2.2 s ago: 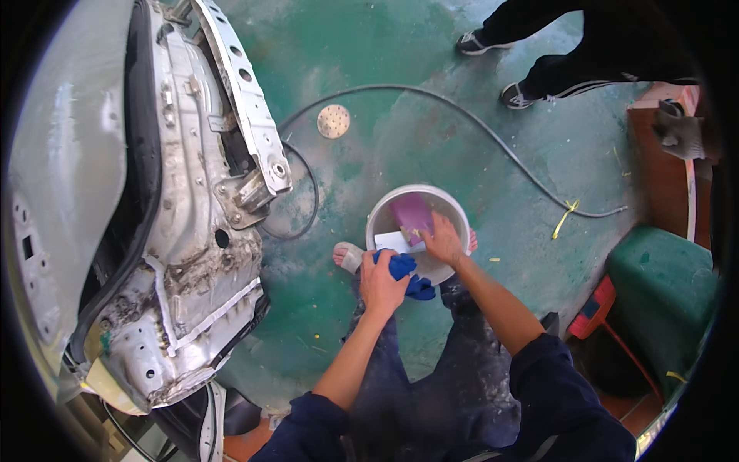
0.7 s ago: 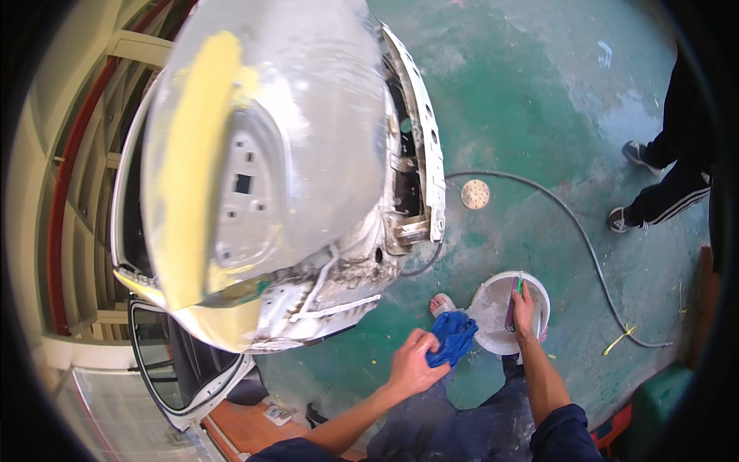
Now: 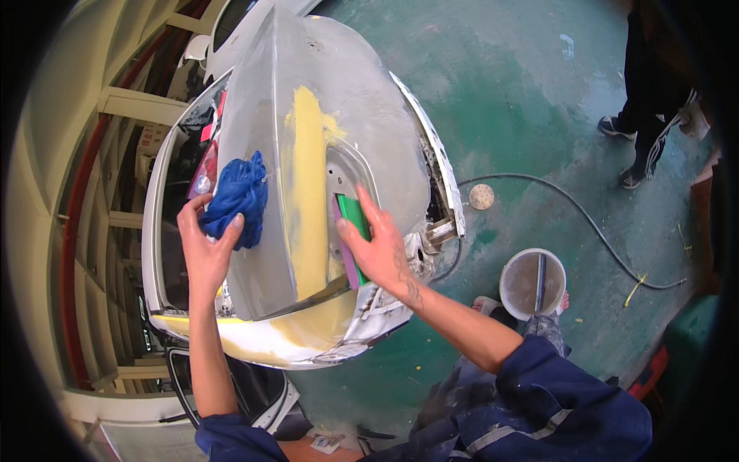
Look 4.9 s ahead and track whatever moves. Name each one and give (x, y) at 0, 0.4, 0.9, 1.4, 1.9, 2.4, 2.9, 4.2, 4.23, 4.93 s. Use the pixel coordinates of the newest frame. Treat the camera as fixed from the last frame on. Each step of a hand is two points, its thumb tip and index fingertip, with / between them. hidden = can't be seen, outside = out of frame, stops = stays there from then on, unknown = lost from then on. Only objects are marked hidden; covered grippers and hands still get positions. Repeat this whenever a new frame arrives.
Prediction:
blue cloth: (238, 199) (241, 195) (244, 192) (256, 174) (255, 220) (260, 213) (262, 221) (265, 175) (264, 174) (252, 192)
green and black sanding block: (354, 234) (338, 274) (311, 161) (322, 195) (327, 259) (329, 240) (326, 207) (318, 223) (315, 200) (319, 229)
purple sandpaper sheet: (345, 246) (320, 258) (293, 151) (302, 184) (310, 242) (307, 229) (305, 200) (297, 219) (294, 193) (299, 221)
left hand: (238, 220)/(210, 198) (273, 229)/(236, 186) (265, 213)/(242, 192) (272, 195)/(252, 188) (270, 242)/(253, 236) (277, 235)/(253, 205) (268, 248)/(263, 230) (265, 196)/(257, 172) (266, 195)/(256, 168) (331, 309)/(285, 260)
right hand: (336, 224)/(356, 188) (323, 291)/(340, 244) (300, 170)/(323, 135) (306, 200)/(332, 165) (308, 269)/(330, 224) (314, 248)/(335, 204) (313, 225)/(329, 183) (303, 236)/(316, 195) (302, 211)/(317, 173) (303, 231)/(316, 190)

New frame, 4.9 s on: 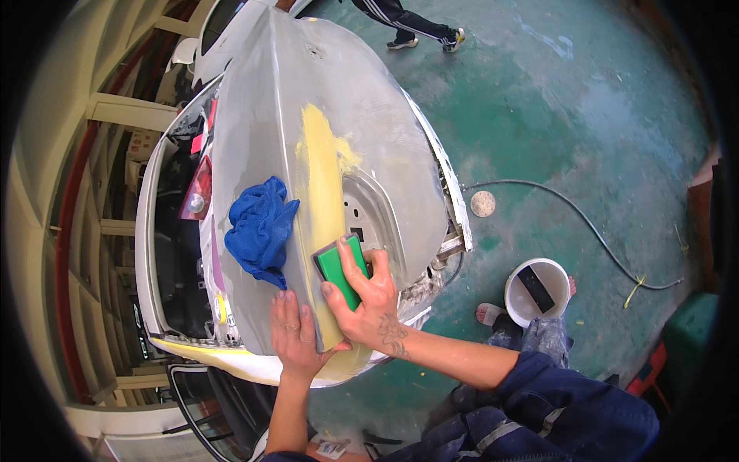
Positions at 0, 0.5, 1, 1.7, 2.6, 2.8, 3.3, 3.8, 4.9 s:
blue cloth: (261, 230) (261, 230) (284, 212) (269, 161) (265, 174) (265, 174) (265, 174) (265, 174) (241, 185)
green and black sanding block: (343, 271) (335, 207) (331, 171) (327, 155) (347, 125) (346, 185) (341, 147) (344, 222) (367, 165)
purple sandpaper sheet: (320, 263) (312, 202) (308, 165) (306, 149) (344, 152) (334, 199) (336, 178) (335, 253) (366, 186)
left hand: (354, 344)/(304, 302) (353, 347)/(296, 303) (302, 224)/(277, 183) (280, 163)/(269, 149) (370, 334)/(322, 298) (369, 340)/(320, 304) (370, 331)/(317, 294) (366, 329)/(314, 291) (343, 165)/(320, 131)
right hand: (325, 274)/(338, 229) (320, 222)/(335, 180) (322, 194)/(336, 155) (315, 163)/(330, 133) (332, 134)/(350, 111) (331, 181)/(346, 149) (323, 158)/(341, 125) (328, 214)/(346, 176) (354, 151)/(359, 127)

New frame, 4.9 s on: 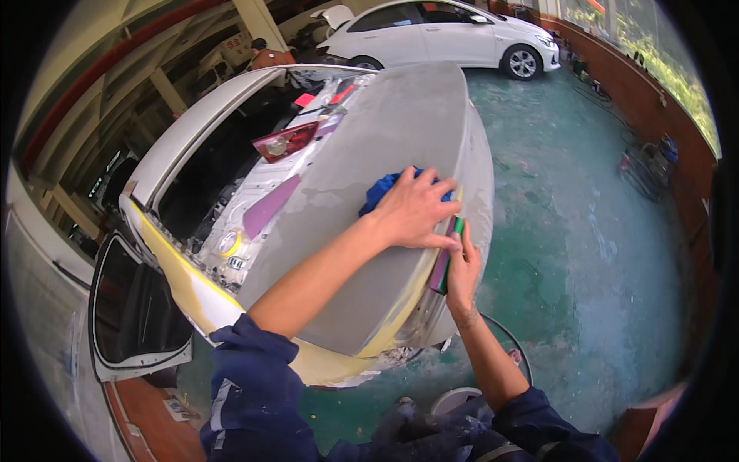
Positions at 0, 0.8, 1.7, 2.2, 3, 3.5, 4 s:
blue cloth: (387, 192) (409, 161) (442, 183) (439, 184) (420, 180) stops
green and black sanding block: (454, 248) (450, 226) (438, 242) (453, 209) (444, 233) (500, 293) (480, 289)
purple sandpaper sheet: (441, 261) (433, 241) (427, 246) (444, 211) (435, 227) (483, 280) (465, 302)
left hand: (453, 240)/(456, 206) (446, 193)/(451, 181) (445, 205)/(457, 166) (433, 188)/(452, 179) (427, 200)/(417, 146) (472, 281)/(478, 279) (463, 302)/(444, 289)
right hand: (458, 234)/(467, 219) (444, 217)/(462, 207) (436, 227)/(457, 214) (446, 206)/(463, 194) (448, 220)/(462, 209) (505, 282)/(503, 262) (476, 306)/(478, 272)

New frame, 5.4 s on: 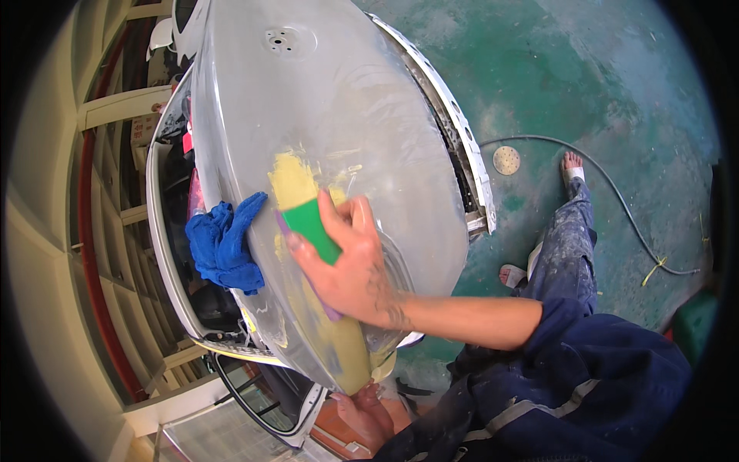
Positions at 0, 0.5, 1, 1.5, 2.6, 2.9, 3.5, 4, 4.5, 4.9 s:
blue cloth: (225, 246) (225, 246) (232, 221) (180, 252) (215, 177) (215, 167) (227, 233) (222, 240) stops
green and black sanding block: (313, 234) (312, 204) (322, 222) (325, 215) (319, 143) (312, 142) (303, 153) (318, 239) (298, 162) (305, 192)
purple sandpaper sheet: (303, 261) (303, 242) (317, 258) (318, 259) (317, 193) (312, 197) (298, 194) (289, 244) (300, 213) (303, 237)
left hand: (330, 399)/(343, 375) (333, 396)/(344, 389) (275, 232)/(256, 186) (248, 196)/(239, 207) (243, 209)/(245, 205) (237, 195)/(239, 198) (256, 257)/(202, 217) (343, 347)/(282, 317) stops
right hand: (299, 242)/(323, 191) (291, 213)/(321, 168) (307, 237)/(332, 186) (306, 202)/(327, 163) (297, 170)/(318, 134) (293, 166)/(311, 130) (288, 174)/(306, 132) (299, 245)/(303, 197) (289, 192)/(305, 143) (288, 206)/(309, 158)

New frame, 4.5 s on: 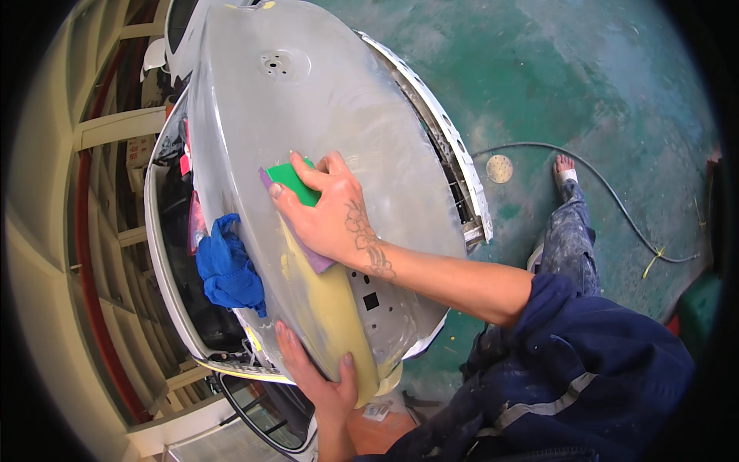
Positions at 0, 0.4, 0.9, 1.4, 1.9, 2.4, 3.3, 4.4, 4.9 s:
green and black sanding block: (296, 188) (304, 217) (402, 166) (354, 242) (297, 199) (314, 243) (323, 258) (299, 229) (419, 198)
purple sandpaper sheet: (300, 237) (304, 258) (392, 163) (327, 250) (293, 239) (308, 281) (315, 294) (296, 274) (412, 199)
left hand: (344, 357)/(286, 331) (344, 359)/(288, 333) (291, 188)/(262, 139) (381, 358)/(362, 319) (385, 375)/(367, 343) (385, 376)/(368, 346) (383, 380)/(368, 352) (360, 382)/(332, 354) (349, 283)/(337, 231)
right hand: (289, 217)/(301, 170) (288, 230)/(305, 185) (389, 123)/(389, 114) (344, 249)/(366, 201) (287, 214)/(311, 181) (298, 253)/(319, 210) (299, 253)/(321, 217) (286, 240)/(309, 215) (404, 170)/(404, 166)

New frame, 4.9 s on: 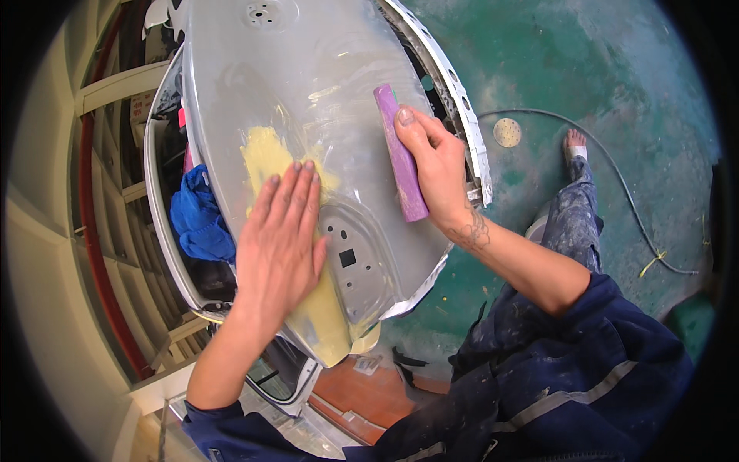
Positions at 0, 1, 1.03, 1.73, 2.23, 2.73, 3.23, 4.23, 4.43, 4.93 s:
green and black sanding block: (408, 156) (366, 294) (372, 301) (406, 336) (411, 375) (326, 353) (333, 358) (337, 352) (337, 349) (344, 368)
purple sandpaper sheet: (400, 156) (392, 321) (400, 327) (425, 343) (415, 341) (365, 339) (360, 341) (361, 353) (360, 346) (356, 342)
left hand: (326, 241)/(316, 185) (366, 385)/(322, 352) (376, 388)/(321, 356) (411, 357)/(414, 334) (415, 375)/(405, 355) (355, 365)/(274, 354) (354, 357)/(275, 350) (343, 332)/(279, 325) (339, 327)/(277, 319) (340, 339)/(279, 334)
right hand: (390, 123)/(396, 118) (376, 328)/(365, 279) (379, 335)/(366, 285) (437, 348)/(426, 328) (422, 357)/(415, 326) (363, 359)/(358, 313) (345, 357)/(350, 322) (342, 374)/(348, 326) (341, 371)/(346, 321) (353, 381)/(342, 315)

